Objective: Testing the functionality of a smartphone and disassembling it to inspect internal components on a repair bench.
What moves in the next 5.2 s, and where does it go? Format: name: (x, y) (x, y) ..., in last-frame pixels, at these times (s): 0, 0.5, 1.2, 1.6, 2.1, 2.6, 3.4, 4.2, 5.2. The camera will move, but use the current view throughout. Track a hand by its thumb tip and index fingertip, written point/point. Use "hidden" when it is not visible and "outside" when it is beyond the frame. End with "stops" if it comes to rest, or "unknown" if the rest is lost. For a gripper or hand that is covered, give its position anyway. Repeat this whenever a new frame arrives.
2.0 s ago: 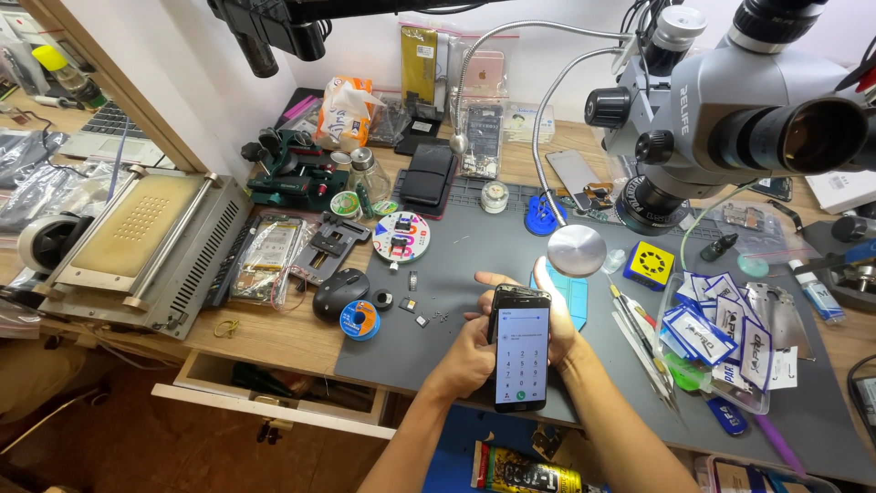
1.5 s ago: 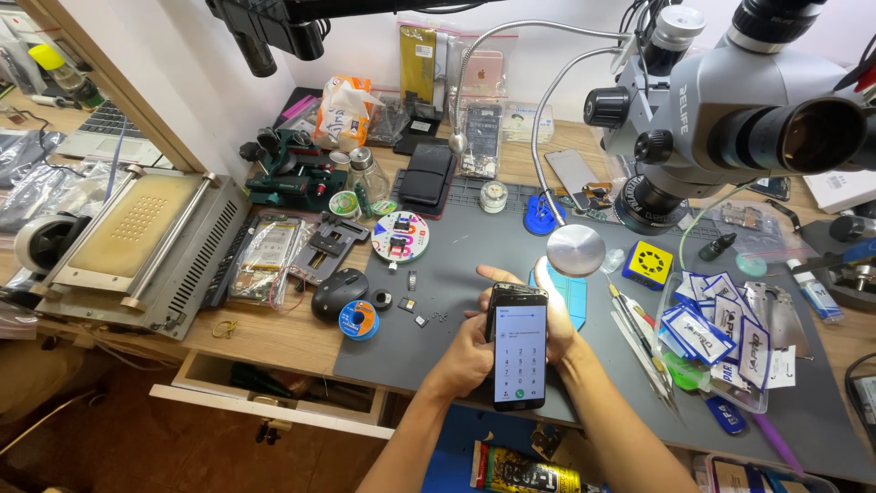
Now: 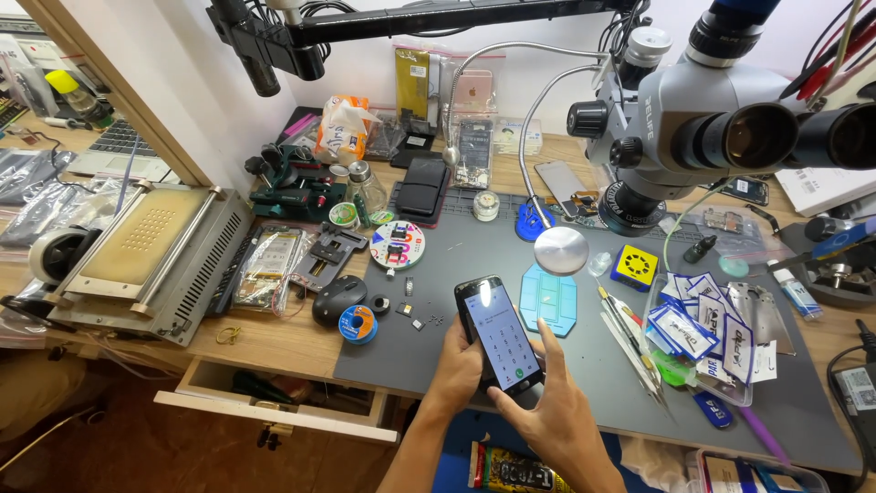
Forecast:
black smartphone (screen and chassis): (498, 337) (503, 339) (496, 339) (494, 340) (493, 339) (493, 322) (484, 306) (488, 311) (491, 338)
left hand: (495, 323)/(500, 309) (478, 333)/(505, 307) (453, 314)/(501, 298) (453, 314)/(509, 304) (450, 308)/(499, 295) (507, 308)/(490, 296) (507, 295)/(453, 264) (514, 307)/(458, 264) (519, 343)/(477, 276)
right hand: (492, 391)/(543, 317) (499, 389)/(548, 318) (486, 400)/(534, 324) (487, 404)/(532, 332) (541, 365)/(513, 352) (529, 357)/(514, 335) (523, 354)/(513, 347) (522, 346)/(504, 329) (521, 304)/(510, 291)

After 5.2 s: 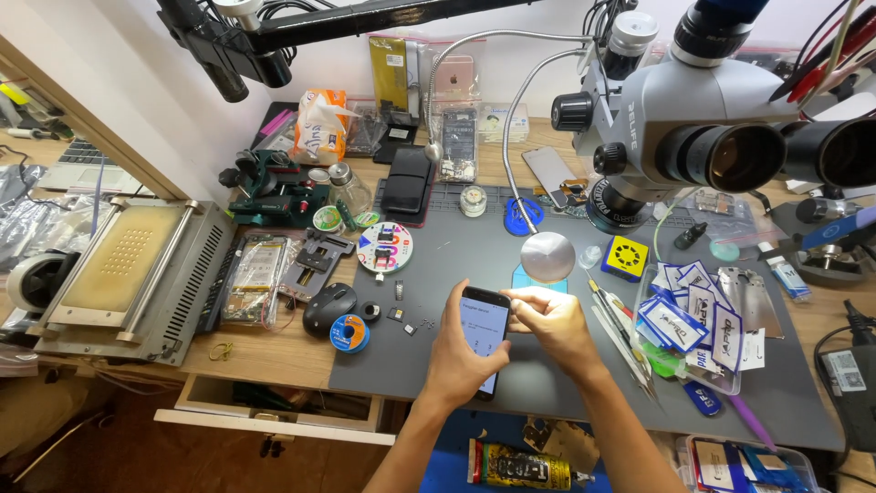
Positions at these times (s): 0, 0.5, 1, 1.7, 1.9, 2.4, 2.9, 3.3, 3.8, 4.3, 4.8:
black smartphone (screen and chassis): (482, 341) (489, 342) (494, 345) (473, 317) (474, 314) (475, 313) (465, 302) (463, 298) (458, 300) stops
left hand: (509, 346)/(465, 279) (497, 371)/(492, 294) (498, 379)/(499, 300) (496, 310)/(453, 261) (499, 309)/(452, 258) (497, 309)/(450, 257) (489, 292)/(440, 255) (479, 282)/(435, 255) (463, 275)/(427, 266) (455, 277)/(421, 271) (451, 279)/(425, 274)
right hand: (511, 305)/(499, 291) (520, 329)/(509, 325) (520, 333)/(502, 324) (496, 338)/(484, 336) (499, 333)/(487, 319) (490, 327)/(487, 318) (493, 348)/(480, 317) (501, 348)/(494, 312) (487, 350)/(488, 313) (483, 353)/(487, 314) (486, 353)/(498, 306)

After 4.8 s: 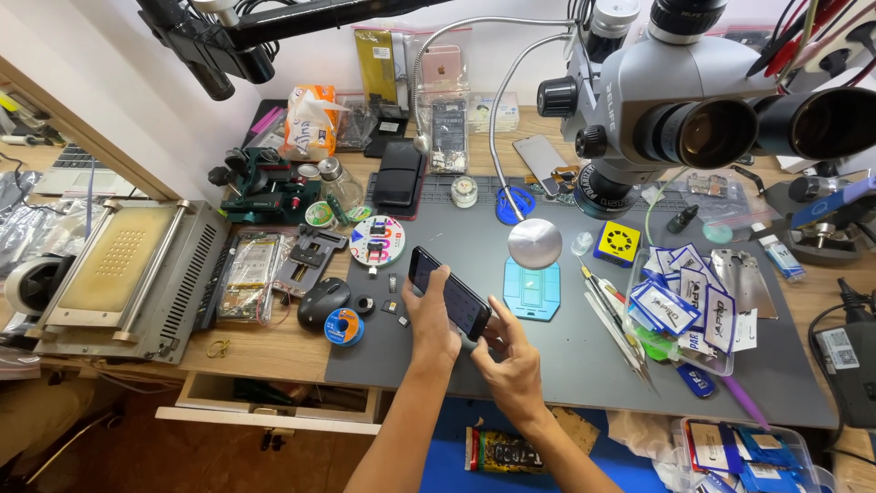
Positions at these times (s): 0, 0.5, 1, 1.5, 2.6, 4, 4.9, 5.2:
black smartphone (screen and chassis): (449, 293) (464, 288) (481, 293) (489, 292) (492, 295) (477, 301) (509, 292) (514, 295)
black phone back housing: hidden hidden hidden hidden hidden (462, 314) (447, 272) (450, 272)
left hand: (443, 270)/(419, 266) (443, 284)/(426, 259) (487, 326)/(470, 270) (493, 325)/(478, 273) (488, 332)/(466, 275) (472, 329)/(441, 264) (437, 266)/(416, 237) (438, 267)/(432, 241)
right hand: (480, 342)/(491, 296) (489, 329)/(516, 285) (503, 341)/(513, 298) (513, 342)/(530, 296) (492, 341)/(515, 307) (504, 340)/(501, 314) (510, 340)/(529, 306) (510, 343)/(536, 303)

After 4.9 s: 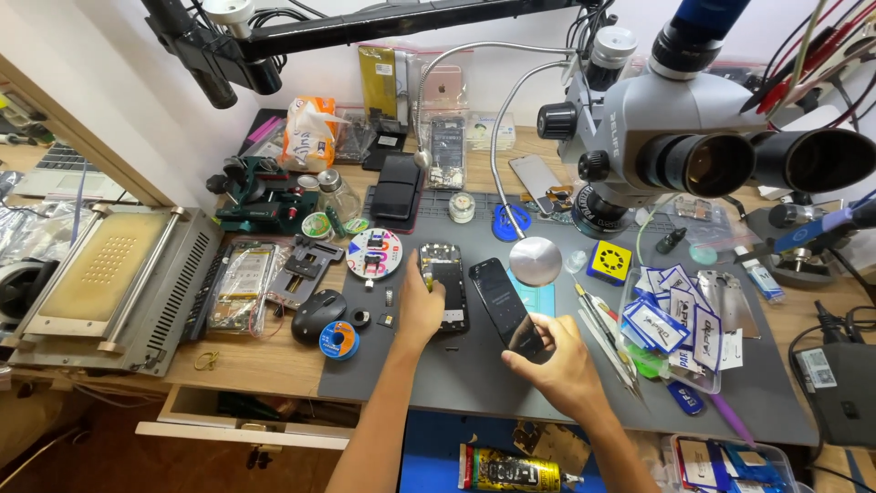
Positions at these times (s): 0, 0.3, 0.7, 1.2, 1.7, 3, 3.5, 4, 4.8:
black smartphone (screen and chassis): (505, 310) (510, 313) (494, 315) (491, 319) (486, 321) (457, 355) (457, 359) (457, 356) (473, 320)
left hand: (433, 282)/(413, 252) (434, 283)/(429, 256) (476, 323)/(482, 295) (479, 315)/(499, 302) (468, 317)/(475, 293) (442, 349)/(484, 332) (445, 355)/(480, 338) (440, 350)/(486, 329) (457, 321)/(446, 302)
right hand: (506, 357)/(524, 324) (506, 360)/(531, 320) (497, 369)/(513, 330) (514, 355)/(484, 346) (505, 360)/(477, 344) (535, 297)/(535, 331) (534, 291)/(541, 328) (537, 306)/(541, 333) (500, 353)/(491, 322)

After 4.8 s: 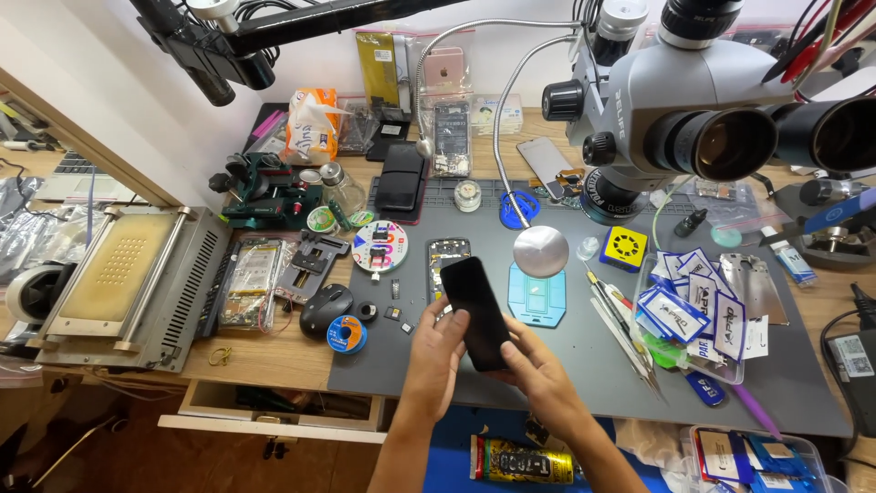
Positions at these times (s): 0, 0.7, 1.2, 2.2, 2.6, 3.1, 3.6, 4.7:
black smartphone (screen and chassis): (478, 312) (479, 317) (469, 321) (470, 323) (472, 322) (466, 313) (461, 320) (462, 324)
left hand: (461, 314)/(451, 294) (490, 313)/(475, 285) (481, 313)/(463, 286) (492, 320)/(462, 291) (495, 321)/(459, 288) (476, 301)/(450, 274) (468, 307)/(452, 262) (447, 299)/(446, 273)
right hand: (506, 346)/(497, 313) (483, 359)/(483, 311) (476, 351)/(470, 314) (484, 352)/(474, 317) (484, 349)/(471, 313) (485, 361)/(480, 310) (484, 371)/(472, 329) (508, 365)/(489, 330)

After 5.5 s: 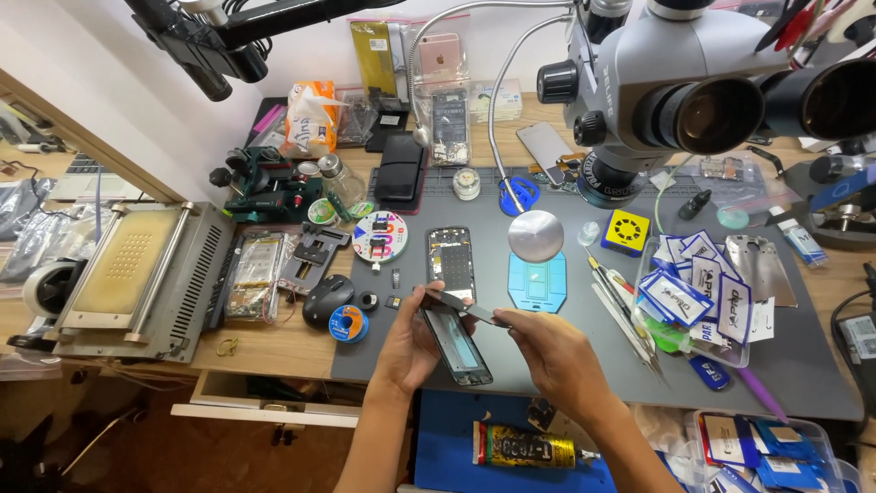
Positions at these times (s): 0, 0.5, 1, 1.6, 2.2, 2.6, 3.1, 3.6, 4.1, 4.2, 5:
left hand: (421, 288)/(439, 288) (405, 296)/(430, 283) (410, 295)/(428, 283) (441, 295)/(439, 280) (445, 294)/(440, 280) stops
right hand: (513, 336)/(497, 313) (505, 347)/(493, 323) (500, 377)/(510, 336) (453, 296)/(445, 267) (452, 301)/(437, 273) (451, 307)/(430, 282) (451, 305)/(428, 280) (458, 304)/(432, 282) (452, 308)/(430, 287) stops

